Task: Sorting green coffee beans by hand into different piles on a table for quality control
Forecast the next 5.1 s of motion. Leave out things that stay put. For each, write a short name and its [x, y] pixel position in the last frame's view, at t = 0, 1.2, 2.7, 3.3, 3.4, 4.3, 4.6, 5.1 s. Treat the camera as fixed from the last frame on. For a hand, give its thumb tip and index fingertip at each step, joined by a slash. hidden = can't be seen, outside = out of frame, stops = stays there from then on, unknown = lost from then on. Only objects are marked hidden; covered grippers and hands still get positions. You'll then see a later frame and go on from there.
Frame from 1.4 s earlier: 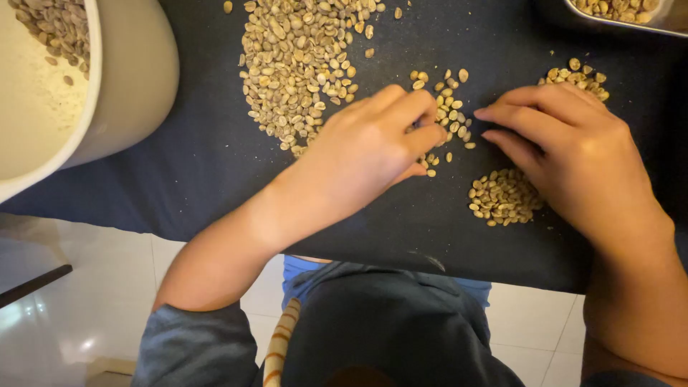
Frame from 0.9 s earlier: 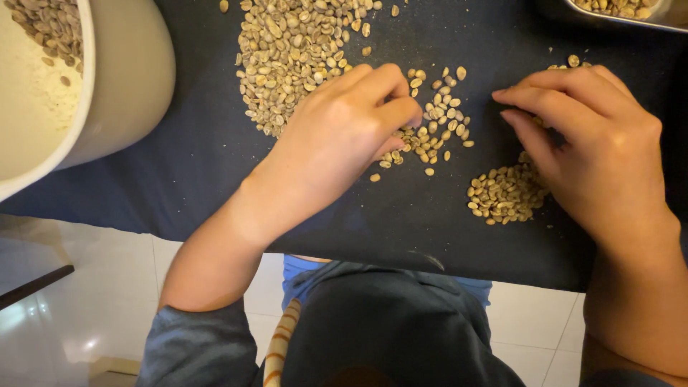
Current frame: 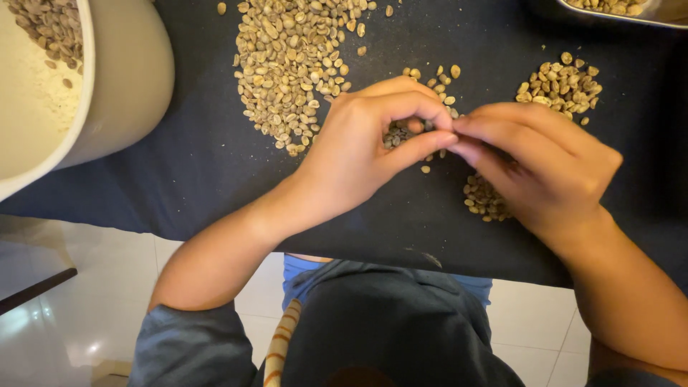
left hand: [452, 137]/[447, 135] [408, 145]/[403, 124] [427, 160]/[414, 155] [418, 110]/[415, 106] [418, 112]/[415, 104] [410, 100]/[409, 100] [432, 141]/[421, 123] [442, 128]/[419, 146]
right hand: [450, 137]/[460, 127] [510, 88]/[506, 88] [459, 148]/[458, 142] [463, 167]/[443, 154] [456, 175]/[423, 153] [472, 194]/[471, 190] [458, 154]/[452, 123] [489, 131]/[484, 118]

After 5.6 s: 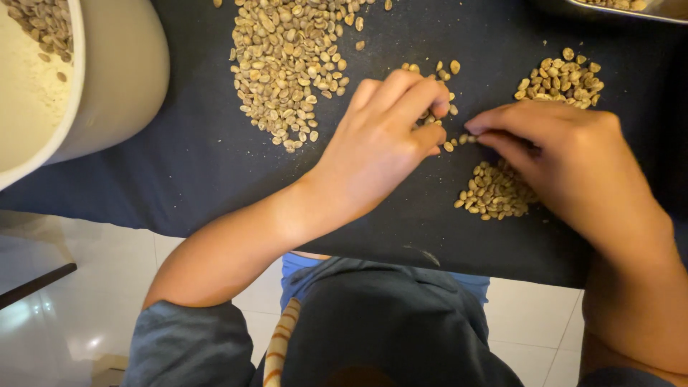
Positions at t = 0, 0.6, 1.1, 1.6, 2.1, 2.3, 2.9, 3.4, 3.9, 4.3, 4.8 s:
left hand: [434, 144]/[420, 142] [428, 146]/[422, 136] [428, 155]/[424, 141] [427, 143]/[408, 143] [442, 165]/[428, 151] [433, 134]/[427, 125] [417, 140]/[410, 126] [424, 126]/[417, 119] [419, 133]/[415, 122] [422, 119]/[411, 114] [413, 128]/[413, 112]
right hand: [480, 145]/[473, 130] [471, 148]/[473, 139] [463, 153]/[458, 146] [465, 144]/[462, 135] [457, 148]/[454, 144] [478, 139]/[461, 132] [457, 132]/[439, 121] [451, 130]/[454, 125] [476, 110]/[455, 103] [452, 123]/[451, 115] [488, 101]/[468, 98]

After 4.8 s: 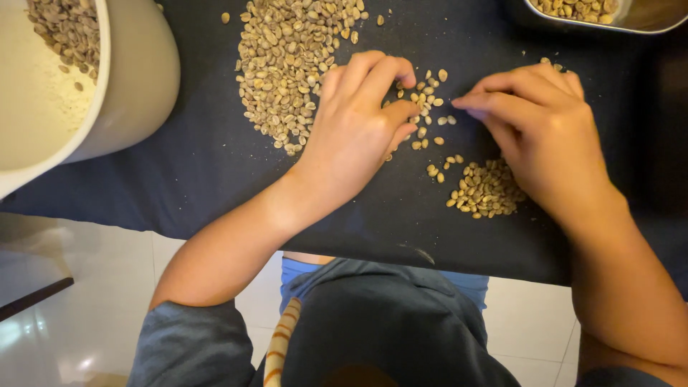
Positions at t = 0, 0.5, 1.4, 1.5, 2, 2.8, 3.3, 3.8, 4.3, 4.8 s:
left hand: [407, 132]/[407, 117] [412, 121]/[414, 115] [407, 109]/[411, 99] [408, 110]/[411, 97] [405, 99]/[403, 94] [392, 123]/[369, 137] [410, 128]/[391, 131] [414, 109]/[402, 104] [406, 104]/[401, 104] [403, 105]/[399, 102]
right hand: [475, 106]/[457, 104] [465, 118]/[453, 120] [414, 188]/[410, 176] [404, 200]/[399, 179] [431, 173]/[418, 161] [413, 146]/[412, 129] [422, 149]/[422, 140] [428, 128]/[425, 125] [432, 175]/[403, 152] [448, 176]/[422, 168]

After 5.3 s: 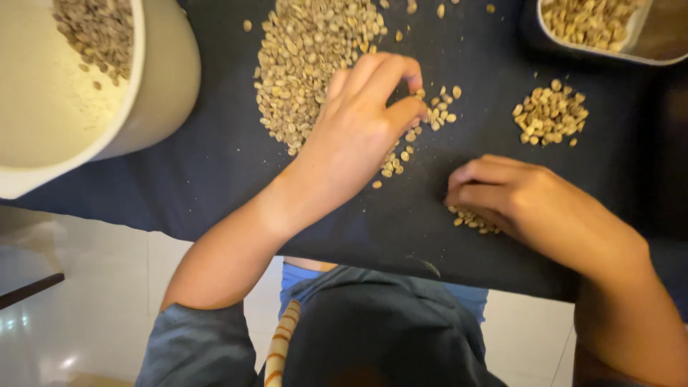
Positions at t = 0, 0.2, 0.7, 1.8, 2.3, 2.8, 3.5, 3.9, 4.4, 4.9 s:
left hand: [417, 124]/[411, 118] [418, 120]/[413, 116] [407, 106]/[416, 82] [444, 121]/[447, 117] [461, 138]/[480, 114] [421, 94]/[440, 74] [443, 124]/[431, 116] [439, 146]/[427, 146] [432, 118]/[424, 114] [433, 120]/[427, 106]
right hand: [456, 212]/[453, 207] [478, 158]/[456, 145] [471, 114]/[448, 77] [441, 152]/[448, 131] [508, 108]/[512, 96] [485, 174]/[494, 152] [458, 132]/[446, 105] [456, 138]/[446, 134] [456, 141]/[450, 129] [461, 121]/[445, 107]

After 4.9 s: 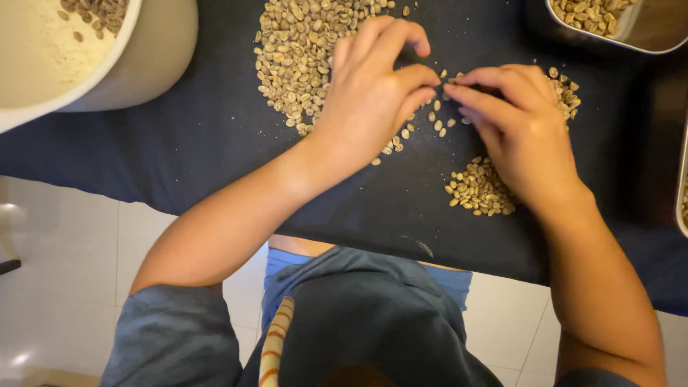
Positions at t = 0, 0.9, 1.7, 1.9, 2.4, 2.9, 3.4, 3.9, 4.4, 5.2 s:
left hand: [434, 101]/[430, 86] [423, 115]/[411, 95] [417, 104]/[405, 95] [415, 107]/[411, 102] [413, 94]/[418, 77] [414, 95]/[416, 78] [416, 91]/[416, 76] [491, 175]/[492, 106] [544, 228]/[543, 157] [398, 166]/[413, 153]
right hand: [462, 103]/[447, 87] [456, 105]/[438, 91] [455, 118]/[433, 109] [433, 133]/[416, 111] [417, 134]/[408, 120] [417, 140]/[397, 132] [425, 169]/[417, 158] [520, 75]/[502, 69] [545, 65]/[527, 58] [460, 125]/[447, 126]

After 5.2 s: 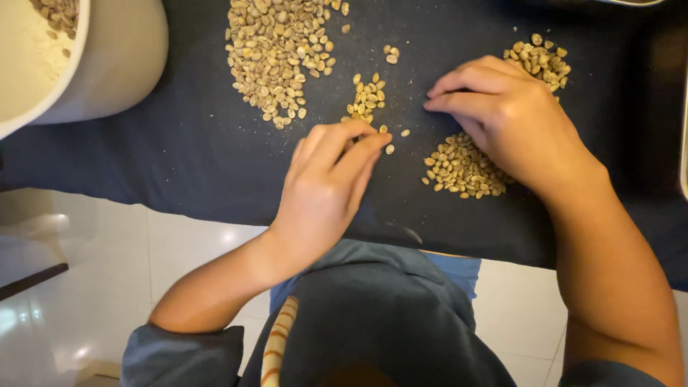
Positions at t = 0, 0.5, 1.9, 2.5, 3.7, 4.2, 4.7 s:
small broken coffee bean: [428, 98] [457, 101] hidden hidden hidden hidden hidden
left hand: [374, 152]/[387, 137] [398, 142]/[397, 136] [401, 149]/[396, 140] [404, 156]/[407, 146] [362, 94]/[358, 67] [363, 137]/[372, 100] [353, 107]/[375, 95]
right hand: [441, 105]/[428, 107] [459, 86]/[452, 86] [412, 135]/[409, 131] [426, 138]/[423, 136] [417, 109]/[379, 81] [407, 119]/[390, 85] [410, 108]/[407, 99]

